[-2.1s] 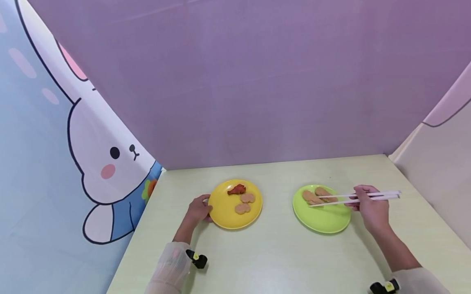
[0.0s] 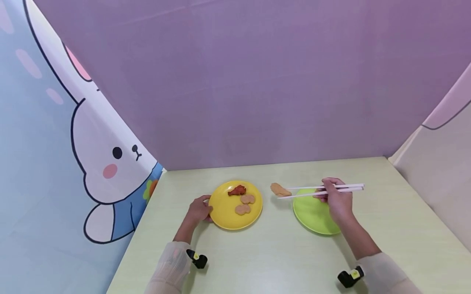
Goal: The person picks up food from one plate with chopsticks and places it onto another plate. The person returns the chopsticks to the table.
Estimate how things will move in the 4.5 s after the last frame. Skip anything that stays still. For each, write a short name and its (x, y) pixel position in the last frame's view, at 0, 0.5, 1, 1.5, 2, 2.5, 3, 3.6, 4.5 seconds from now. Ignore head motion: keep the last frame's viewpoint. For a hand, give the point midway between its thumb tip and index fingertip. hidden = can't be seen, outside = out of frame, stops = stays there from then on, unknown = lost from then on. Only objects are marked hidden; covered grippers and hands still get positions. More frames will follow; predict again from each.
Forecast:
pair of white chopsticks: (322, 190) (300, 190) (284, 190) (269, 192) (264, 192) (260, 194) (261, 193) (263, 190) (288, 187)
tan toy chicken wing: (280, 190) (262, 193) (248, 194) (235, 197) (232, 200) stops
right hand: (321, 180) (301, 181) (284, 181) (268, 182) (263, 184) (259, 185) (259, 184) (262, 181) (287, 177)

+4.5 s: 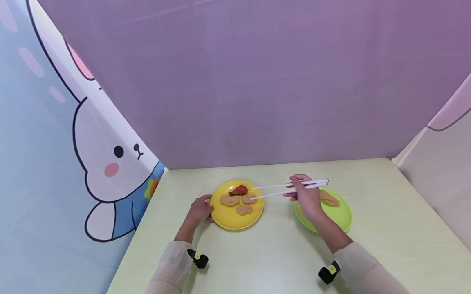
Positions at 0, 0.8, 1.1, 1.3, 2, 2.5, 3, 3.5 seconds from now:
pair of white chopsticks: (290, 188) (325, 190) (339, 191) (348, 193) (371, 201) stops
right hand: (289, 178) (323, 181) (337, 182) (347, 183) (370, 190) stops

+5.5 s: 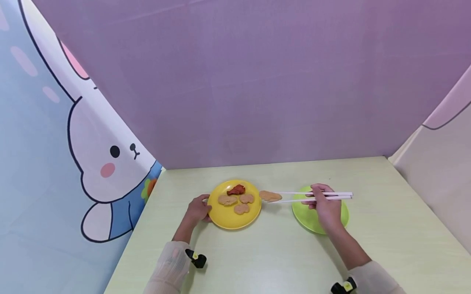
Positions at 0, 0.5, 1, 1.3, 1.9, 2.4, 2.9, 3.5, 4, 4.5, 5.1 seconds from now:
pair of white chopsticks: (311, 197) (291, 198) (272, 204) (267, 206) (265, 210) (263, 211) (267, 209) (281, 194) (292, 197) (290, 215) (287, 227)
tan toy chicken wing: (270, 196) (253, 201) (236, 209) (232, 211) (230, 213) stops
right hand: (311, 187) (291, 189) (272, 194) (267, 197) (264, 201) (263, 202) (267, 200) (277, 189) (283, 195) (279, 215) (281, 232)

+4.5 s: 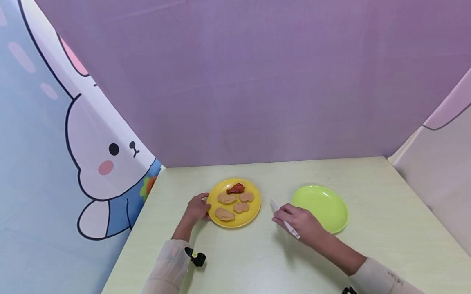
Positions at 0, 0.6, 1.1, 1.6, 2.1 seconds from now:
pair of white chopsticks: (284, 220) (281, 231) (281, 238) (279, 240) (281, 242)
right hand: (273, 219) (275, 235) (281, 244) (277, 246) (281, 247)

